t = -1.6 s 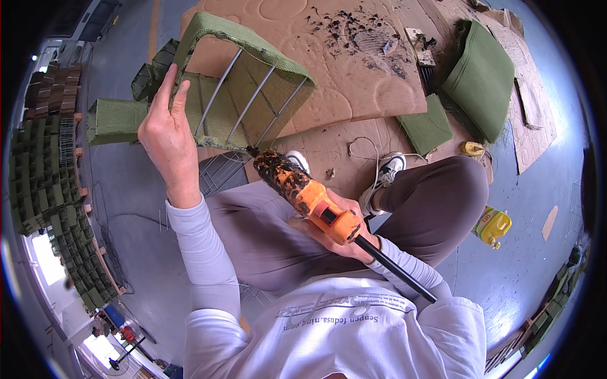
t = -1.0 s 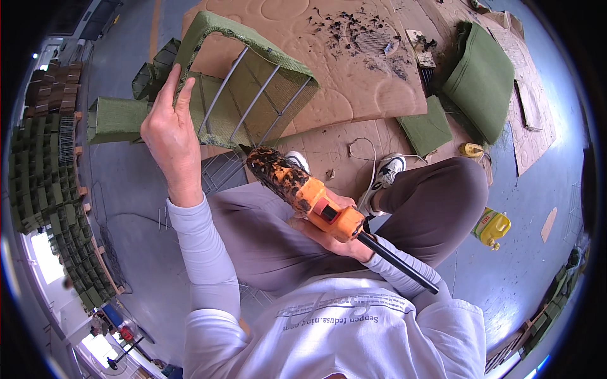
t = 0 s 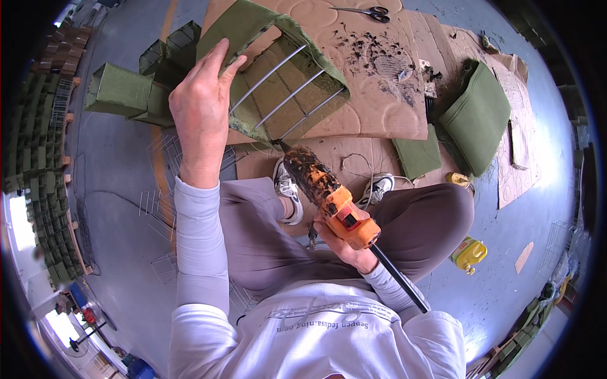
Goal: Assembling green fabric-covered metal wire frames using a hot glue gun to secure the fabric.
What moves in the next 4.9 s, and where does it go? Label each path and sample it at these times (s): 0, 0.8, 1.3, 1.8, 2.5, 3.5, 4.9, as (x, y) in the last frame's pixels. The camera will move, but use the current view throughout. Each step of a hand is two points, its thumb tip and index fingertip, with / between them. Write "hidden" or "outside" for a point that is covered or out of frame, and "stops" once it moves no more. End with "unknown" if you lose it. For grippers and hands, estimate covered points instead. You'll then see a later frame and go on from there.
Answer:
orange hot glue gun: (332, 197) (356, 187) (372, 178) (358, 184) (374, 176) (383, 172) (398, 164)
left hand: (238, 61)/(224, 43) (252, 56)/(236, 38) (262, 54)/(243, 35) (265, 55)/(248, 35) (260, 58)/(247, 35) (265, 60)/(253, 36) (270, 59)/(257, 35)
right hand: (316, 228)/(321, 202) (334, 214)/(336, 206) (342, 206)/(346, 198) (335, 214)/(338, 202) (347, 204)/(353, 197) (356, 204)/(365, 190) (367, 193)/(376, 179)

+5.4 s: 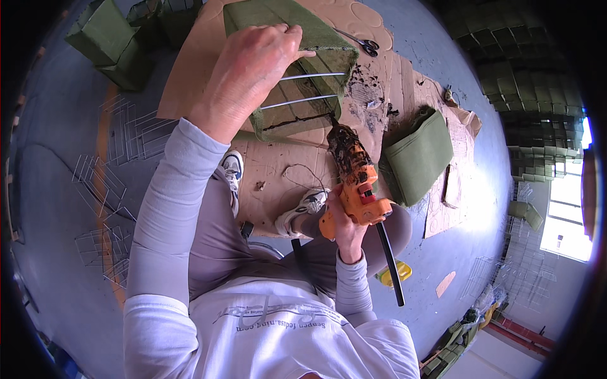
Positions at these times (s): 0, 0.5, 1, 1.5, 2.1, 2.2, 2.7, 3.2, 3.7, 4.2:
green fabric-covered wire frame: (294, 69) (295, 70) (305, 67) stops
orange hot glue gun: (359, 177) (359, 176) (368, 174) (375, 168) (382, 164) (382, 164) (379, 166) (377, 167) (371, 169) (382, 164)
left hand: (295, 55)/(292, 29) (297, 51)/(293, 29) (338, 62)/(340, 54) (347, 48)/(352, 48) (350, 37)/(349, 38) stops
right hand: (327, 197)/(337, 187) (326, 199)/(336, 189) (338, 194)/(347, 184) (345, 189)/(352, 181) (352, 185)/(363, 174) (351, 186)/(362, 175) (348, 187)/(356, 178) (347, 190)/(355, 179) (343, 190)/(350, 184) (350, 185)/(358, 176)

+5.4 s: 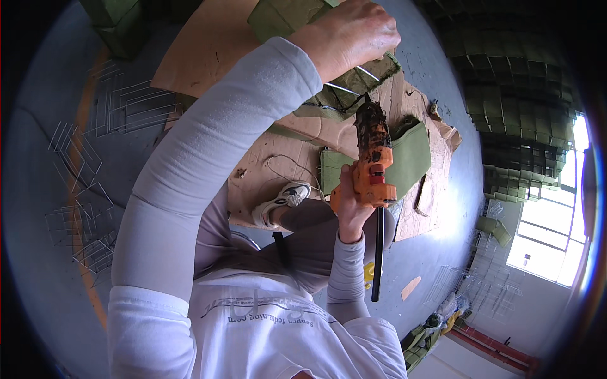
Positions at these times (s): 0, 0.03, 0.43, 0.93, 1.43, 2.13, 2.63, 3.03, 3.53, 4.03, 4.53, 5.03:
green fabric-covered wire frame: (325, 55) (325, 55) (324, 54) (327, 55) (320, 39) (303, 37) (338, 40) (307, 32) (323, 42) (306, 40) (323, 38) (323, 37)
orange hot glue gun: (375, 156) (375, 157) (372, 158) (367, 162) (383, 166) (353, 118) (397, 132) stops
left hand: (374, 35)/(371, 38) (374, 35)/(371, 38) (374, 37)/(371, 39) (373, 41)/(371, 42) outside (344, 8)/outside outside (350, 92)/(368, 67) (335, 71)/(342, 66) (325, 114)/(346, 109) (327, 94)/(342, 90) (326, 86)/(345, 80)
right hand: (338, 170)/(352, 163) (338, 171)/(352, 163) (337, 170)/(352, 164) (335, 179)/(341, 173) (380, 178)/(374, 162) (348, 123)/(343, 127) (352, 120)/(362, 104) (377, 1)/outside (364, 18)/(365, 16) (364, 16)/(365, 15) (363, 18)/(365, 17) (363, 19)/(365, 21)

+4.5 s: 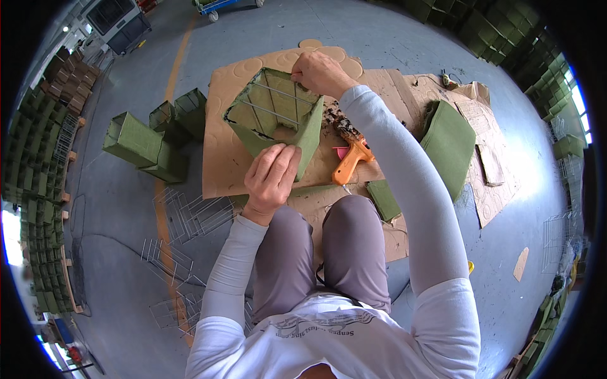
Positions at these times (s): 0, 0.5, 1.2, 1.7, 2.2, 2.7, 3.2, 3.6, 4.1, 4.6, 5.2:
left hand: (291, 158)/(295, 150) (286, 154)/(290, 144) (285, 155)/(285, 147) (292, 153)/(288, 144) (290, 145)/(288, 143) (288, 147)/(286, 149) (288, 149)/(284, 137) (286, 145)/(284, 144) (283, 155)/(279, 145) (286, 150)/(280, 144) (296, 114)/(287, 110)
right hand: (293, 79)/(296, 76) (293, 81)/(297, 79) (319, 134)/(308, 124) (312, 146)/(297, 130) (309, 126)/(300, 119) (306, 140)/(303, 132) (305, 131)/(296, 122) (306, 139)/(297, 132) (302, 146)/(293, 138) (310, 127)/(301, 116) (309, 102)/(294, 95)

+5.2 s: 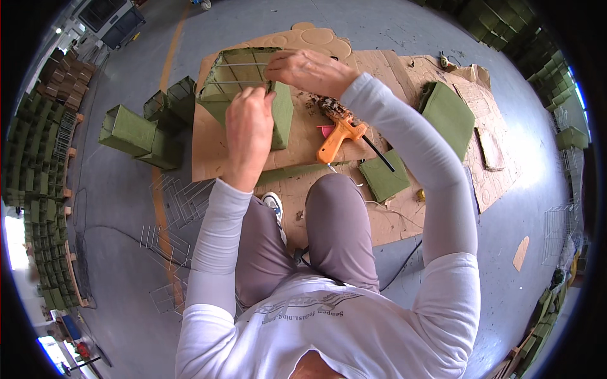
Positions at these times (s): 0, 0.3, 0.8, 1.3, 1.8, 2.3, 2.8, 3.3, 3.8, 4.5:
green fabric-covered wire frame: (249, 95) (242, 98) (240, 96) (231, 106) (234, 106) (230, 108) (238, 106) (232, 109) (237, 99) (243, 95)
left hand: (268, 94)/(260, 91) (244, 129)/(243, 122) (253, 106)/(252, 101) (234, 127)/(233, 115) (246, 120)/(244, 114) (241, 126)/(237, 110) (241, 112)/(242, 105) (224, 130)/(223, 118) (239, 101)/(238, 95) (234, 126)/(233, 114)
right hand: (285, 82)/(270, 76) (291, 129)/(279, 110) (271, 114)/(267, 105) (282, 109)/(271, 95) (270, 108)/(264, 104) (281, 106)/(272, 95) (276, 96)/(272, 95) (252, 124)/(241, 111) (261, 89)/(252, 85) (264, 110)/(254, 99)

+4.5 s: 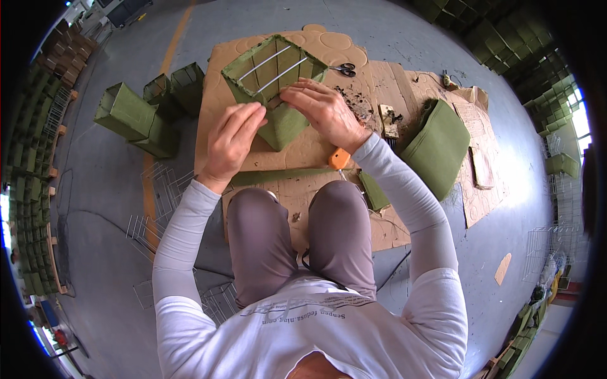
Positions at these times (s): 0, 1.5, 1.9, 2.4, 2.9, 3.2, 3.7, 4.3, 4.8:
left hand: (260, 120)/(264, 107) (268, 99)/(280, 83) (268, 94)/(277, 75) (268, 92)/(274, 75) (271, 104)/(278, 93) (283, 107)/(281, 101) (254, 106)/(261, 94) (279, 100)/(283, 91) (284, 104)/(287, 97)
right hand: (294, 108)/(286, 95) (285, 116)/(283, 101) (279, 120)/(280, 99) (276, 119)/(277, 106) (292, 111)/(291, 101) (299, 115)/(295, 107) (294, 110)/(295, 97) (293, 95)/(298, 89) (300, 114)/(298, 100)

